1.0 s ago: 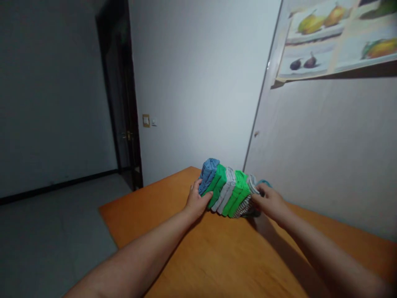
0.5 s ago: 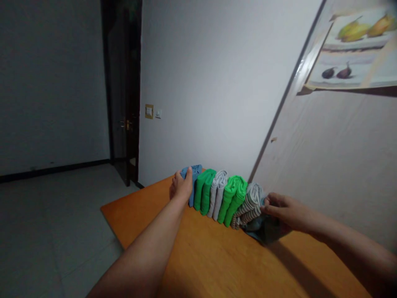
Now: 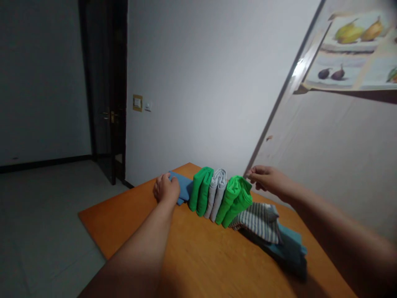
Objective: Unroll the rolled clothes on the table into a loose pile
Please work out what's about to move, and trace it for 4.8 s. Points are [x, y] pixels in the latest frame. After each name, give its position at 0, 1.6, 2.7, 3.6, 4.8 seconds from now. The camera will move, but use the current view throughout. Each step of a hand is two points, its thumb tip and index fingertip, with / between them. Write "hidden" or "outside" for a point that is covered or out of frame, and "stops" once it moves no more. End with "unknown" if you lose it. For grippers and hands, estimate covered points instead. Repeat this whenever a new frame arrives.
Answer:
dark green T-shirt: [200, 190] [215, 181] [205, 216] [213, 204] [249, 206]
left hand: [173, 178]/[171, 174] [206, 181]/[207, 178] [205, 182]/[205, 176] [201, 173]/[199, 168] [211, 187]/[212, 188]
right hand: [246, 176]/[249, 179] [222, 146]/[218, 153] [209, 169]/[210, 173] [227, 169]/[232, 170] [284, 205]/[284, 207]

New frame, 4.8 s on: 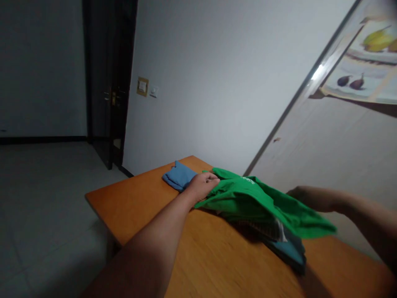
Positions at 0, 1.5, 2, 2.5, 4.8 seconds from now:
dark green T-shirt: [254, 203] [238, 212] [246, 166] [250, 169] hidden
left hand: [219, 181]/[219, 182] [207, 175]/[209, 179] [211, 169]/[208, 166] [221, 189]/[220, 192] [232, 204]/[227, 199]
right hand: [289, 204]/[288, 207] [257, 224]/[257, 221] [295, 135]/[298, 133] [319, 127]/[317, 121] unknown

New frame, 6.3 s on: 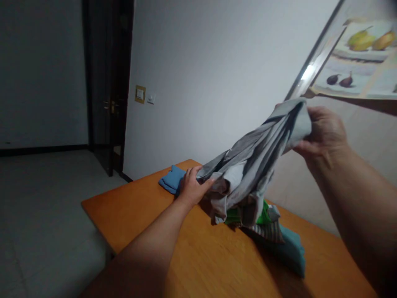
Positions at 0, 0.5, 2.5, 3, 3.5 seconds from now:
light gray garment: [251, 166] hidden [227, 180] stops
bright green garment: [262, 215] [262, 215] [262, 215] [245, 207] [233, 202]
left hand: [212, 180]/[204, 169] [210, 178]/[210, 183] [192, 171]/[192, 174] [203, 177]/[203, 182] [205, 171]/[205, 179]

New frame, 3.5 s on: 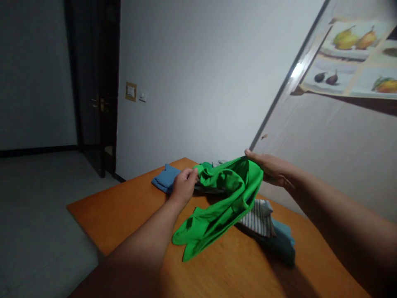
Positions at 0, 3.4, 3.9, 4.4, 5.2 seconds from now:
blue garment: [166, 179] [176, 180] [197, 183] [198, 181] [205, 184]
bright green garment: [223, 199] [220, 188] stops
left hand: [198, 169]/[199, 177] [155, 164]/[158, 164] [204, 173]/[204, 172] [198, 171]/[197, 174] [182, 163]/[181, 169]
right hand: [243, 153]/[243, 166] [187, 184]/[189, 185] unknown

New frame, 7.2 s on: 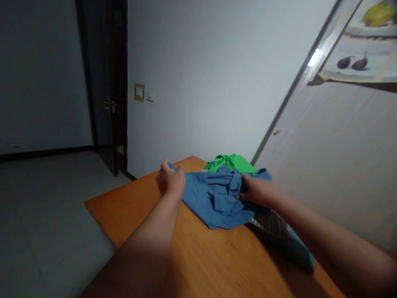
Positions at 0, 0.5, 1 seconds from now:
blue garment: [220, 197] [226, 152] [230, 168]
left hand: [179, 166]/[169, 161] [181, 164]/[181, 164] [189, 167]/[186, 165]
right hand: [241, 193]/[243, 178] [252, 127]/[250, 127] [264, 174]/[264, 175]

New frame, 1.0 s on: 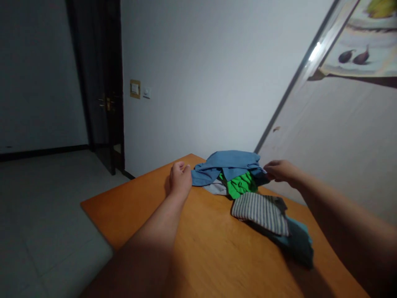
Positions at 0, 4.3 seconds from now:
blue garment: [228, 166] [256, 177]
left hand: [187, 165]/[184, 163] [178, 163]/[177, 163]

